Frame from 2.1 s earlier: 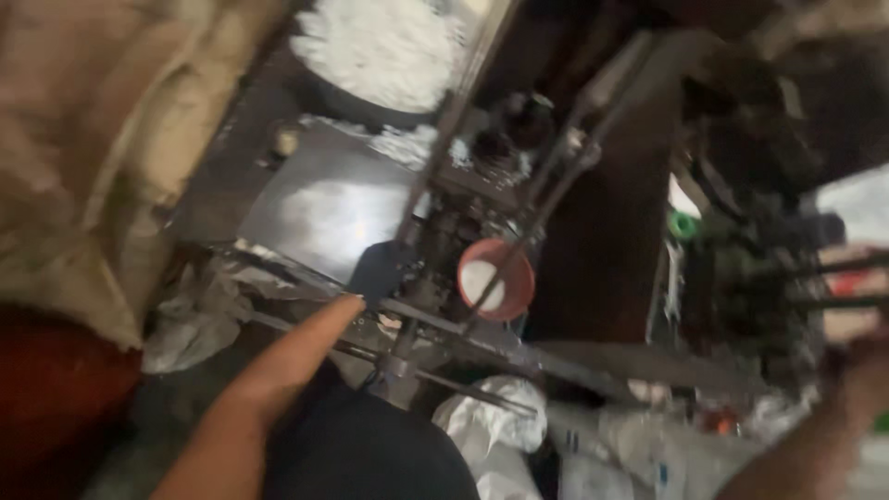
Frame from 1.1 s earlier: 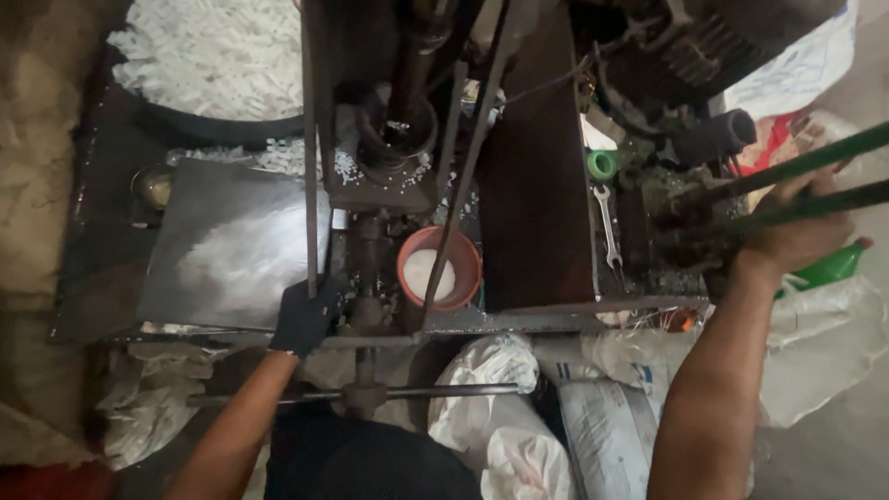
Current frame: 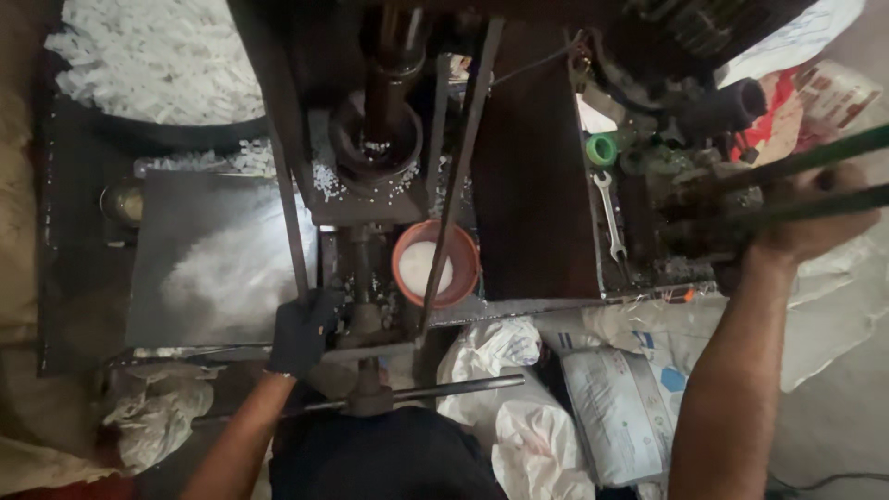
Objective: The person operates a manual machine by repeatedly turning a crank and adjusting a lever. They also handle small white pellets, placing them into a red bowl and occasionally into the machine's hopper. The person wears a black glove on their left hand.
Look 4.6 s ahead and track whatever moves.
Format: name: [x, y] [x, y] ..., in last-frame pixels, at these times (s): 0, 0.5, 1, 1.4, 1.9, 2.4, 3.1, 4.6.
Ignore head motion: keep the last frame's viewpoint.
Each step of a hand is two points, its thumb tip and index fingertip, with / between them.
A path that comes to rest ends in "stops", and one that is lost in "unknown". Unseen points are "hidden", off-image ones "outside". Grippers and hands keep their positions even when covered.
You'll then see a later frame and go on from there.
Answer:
metal T-bar crank handle: [369, 400] [369, 400] [369, 400] [384, 406] [396, 387] [348, 429] [353, 379] [355, 362]
short black control lever: [799, 233] [779, 277] [783, 284] [781, 230] stops
steel mold block with pins: [333, 229] [333, 229] [333, 229] [333, 229] [333, 229] [333, 229] hidden [215, 241]
left hand: [332, 293]/[338, 307] [333, 293]/[335, 295] [274, 399]/[270, 383] [286, 425]/[284, 395] [277, 412]/[269, 403] [299, 394]/[300, 393] [227, 308]/[240, 308] [211, 269]/[193, 248]
right hand: [815, 153]/[799, 184] [798, 248]/[792, 271] [828, 261]/[815, 269] [574, 344]/[566, 339] [557, 334]/[546, 349] [370, 423]/[365, 439] [249, 346]/[249, 349] [281, 309]/[285, 297]

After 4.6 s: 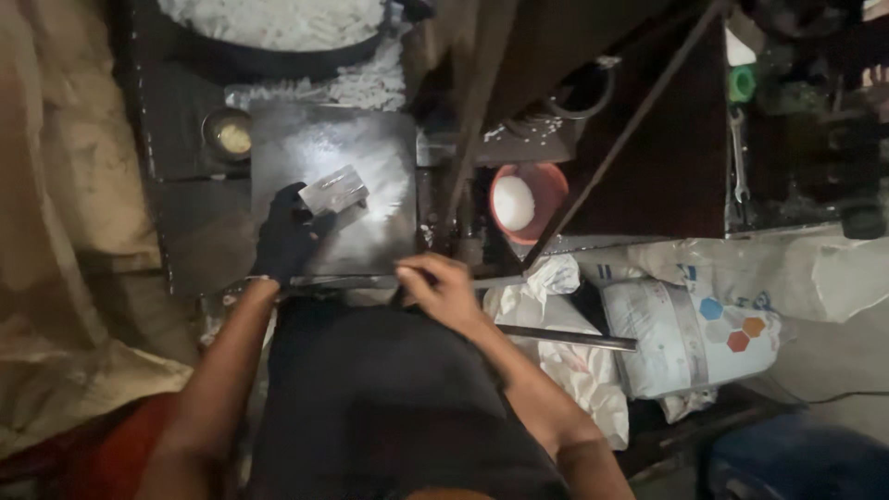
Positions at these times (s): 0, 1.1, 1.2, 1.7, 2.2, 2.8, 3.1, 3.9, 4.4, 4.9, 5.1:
steel mold block with pins: [332, 190] [350, 200] [352, 189] [352, 189] [331, 199] [349, 216] [377, 205] [339, 214] [324, 209] [329, 202] [318, 205]
flat steel mold plate: [347, 211] [385, 207] [403, 189] hidden hidden hidden hidden hidden [426, 138] stops
left hand: [323, 217]/[302, 194] [387, 222]/[377, 194] [402, 209]/[398, 178] [439, 157]/[433, 149] [336, 232]/[322, 164] [347, 191]/[358, 187] [374, 236]/[376, 174] [337, 231]/[335, 166] [309, 186]/[313, 182] [304, 185]/[308, 176] [286, 201]/[288, 186]
right hand: [409, 266]/[410, 253] [427, 254]/[431, 241] [467, 247]/[469, 240] [492, 231]/[496, 228] [484, 232]/[489, 231] [485, 228]/[489, 242] [482, 228]/[490, 247] [449, 257]/[449, 250] [343, 219]/[343, 227] [370, 238]/[366, 242] [378, 247]/[373, 249]

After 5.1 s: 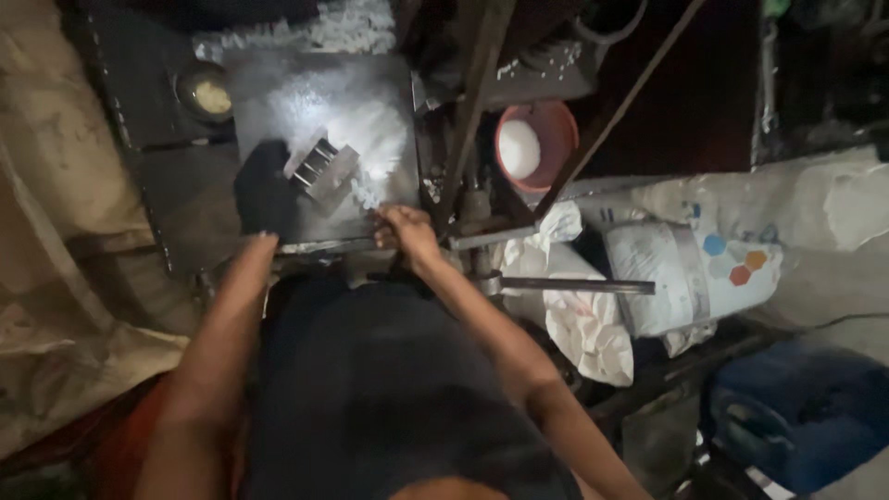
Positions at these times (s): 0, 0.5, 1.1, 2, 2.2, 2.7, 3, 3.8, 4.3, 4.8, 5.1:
steel mold block with pins: [321, 169] [327, 180] [322, 184] [325, 172] [325, 172] [317, 164] [331, 156] [413, 87] [429, 98] [428, 101] [415, 116]
flat steel mold plate: [436, 86] hidden hidden hidden [421, 150] [348, 194] [339, 177] hidden hidden hidden hidden
left hand: [284, 166]/[285, 149] [335, 227]/[285, 174] [329, 205]/[306, 192] [444, 130]/[430, 114] [411, 168]/[396, 147] [290, 187]/[281, 169] [337, 189]/[311, 152] [417, 113]/[391, 64] [440, 99]/[430, 80] [421, 117]/[422, 102] [345, 184]/[354, 178]
right hand: [384, 211]/[378, 214] [311, 85]/[305, 62] [340, 171]/[318, 154] [503, 191]/[506, 190] [479, 210]/[478, 205] [349, 189]/[368, 166] [348, 173]/[365, 157] [492, 189]/[497, 194] [497, 186]/[499, 191] [500, 192]/[504, 195] [520, 287]/[531, 279]

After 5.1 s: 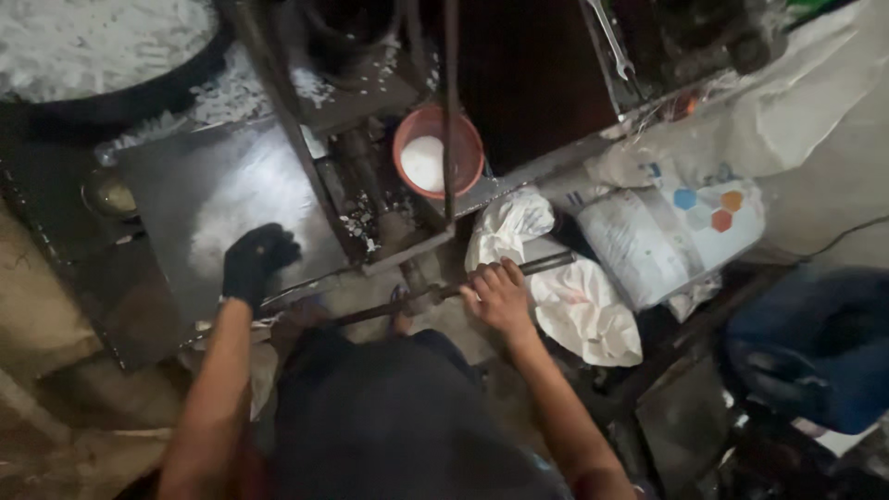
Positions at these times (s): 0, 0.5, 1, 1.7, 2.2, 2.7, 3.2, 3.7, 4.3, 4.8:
short black control lever: outside outside outside outside [835, 2] [831, 7] [830, 1] outside [819, 18] [841, 74]
left hand: [271, 235]/[280, 226] [332, 296]/[345, 285] [349, 331]/[352, 322] [374, 228]/[370, 214] [382, 220]/[388, 224] [374, 222]/[383, 225] [376, 219]/[385, 221] [372, 216]/[381, 222] [370, 216]/[380, 227] [362, 249]/[355, 232]
right hand: [463, 279]/[470, 268] [434, 289]/[435, 281] [586, 199]/[570, 223] [582, 190]/[578, 192] outside outside outside outside outside [888, 27]/[867, 47]

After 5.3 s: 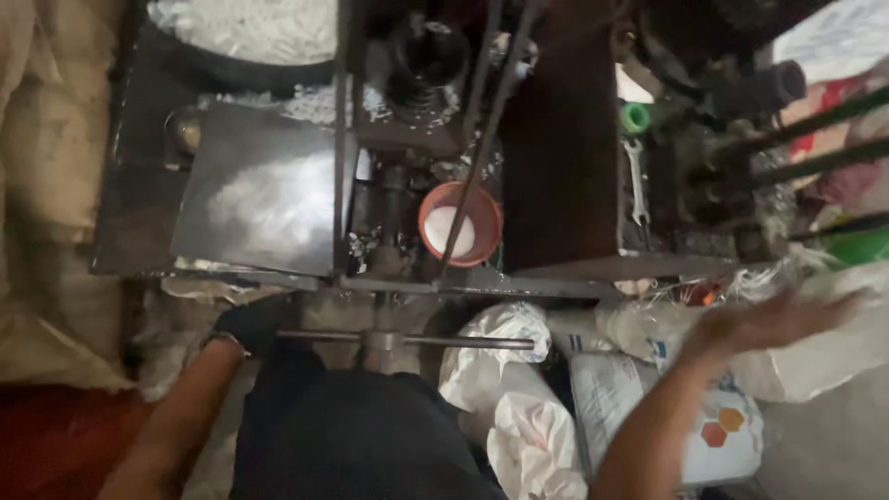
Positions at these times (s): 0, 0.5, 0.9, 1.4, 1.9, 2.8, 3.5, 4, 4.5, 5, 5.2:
metal T-bar crank handle: [381, 340] [400, 337] [393, 327] [390, 336] [384, 325] stops
steel mold block with pins: [363, 165] [363, 165] [363, 165] [363, 165] [345, 157] [313, 143] [256, 165] [250, 159] [243, 163] [239, 149] [252, 157]
left hand: [288, 325]/[286, 308] [284, 326]/[281, 319] [290, 309]/[285, 308] [264, 226]/[281, 230] [278, 226]/[290, 218] [310, 155]/[300, 120] [251, 191]/[233, 148] [246, 182]/[227, 137] [243, 181]/[221, 154] [200, 201]/[207, 197] [201, 234]/[206, 219]
right hand: [775, 304]/[818, 305] [552, 315]/[540, 325] [548, 328]/[521, 343] [214, 302]/[227, 299] [341, 215]/[332, 229] [410, 163]/[413, 157] [411, 163]/[419, 161] [443, 179]/[445, 170] [443, 188]/[442, 194] [222, 187]/[281, 147] [237, 195]/[294, 156]

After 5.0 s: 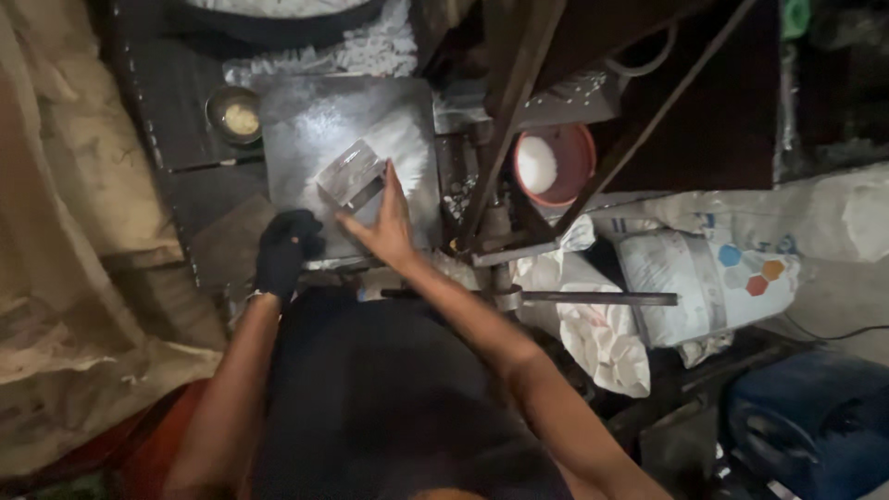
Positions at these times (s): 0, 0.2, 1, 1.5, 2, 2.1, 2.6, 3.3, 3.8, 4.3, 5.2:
steel mold block with pins: [349, 172] [352, 171] [342, 169] [342, 169] [357, 193] [364, 194] [381, 199] [374, 202] [350, 196] [353, 188] [338, 198]
flat steel mold plate: [364, 193] [367, 189] [431, 152] [444, 134] [456, 117] stops
left hand: [305, 226]/[307, 218] [322, 262]/[319, 245] [435, 163]/[426, 141] [449, 128]/[440, 119] [377, 221]/[366, 165] [384, 220]/[365, 164] [399, 203]/[404, 166] [367, 227]/[379, 166] [334, 162]/[336, 166] [338, 168]/[332, 162] [360, 236]/[306, 193]
right hand: [341, 216]/[391, 160] [346, 215]/[392, 159] [511, 218]/[514, 213] [513, 210]/[518, 207] [524, 211]/[530, 200] [521, 209]/[528, 206] [522, 208]/[526, 211] [517, 222]/[521, 213] [369, 213]/[369, 213] [382, 217]/[380, 222] [367, 194]/[326, 152]

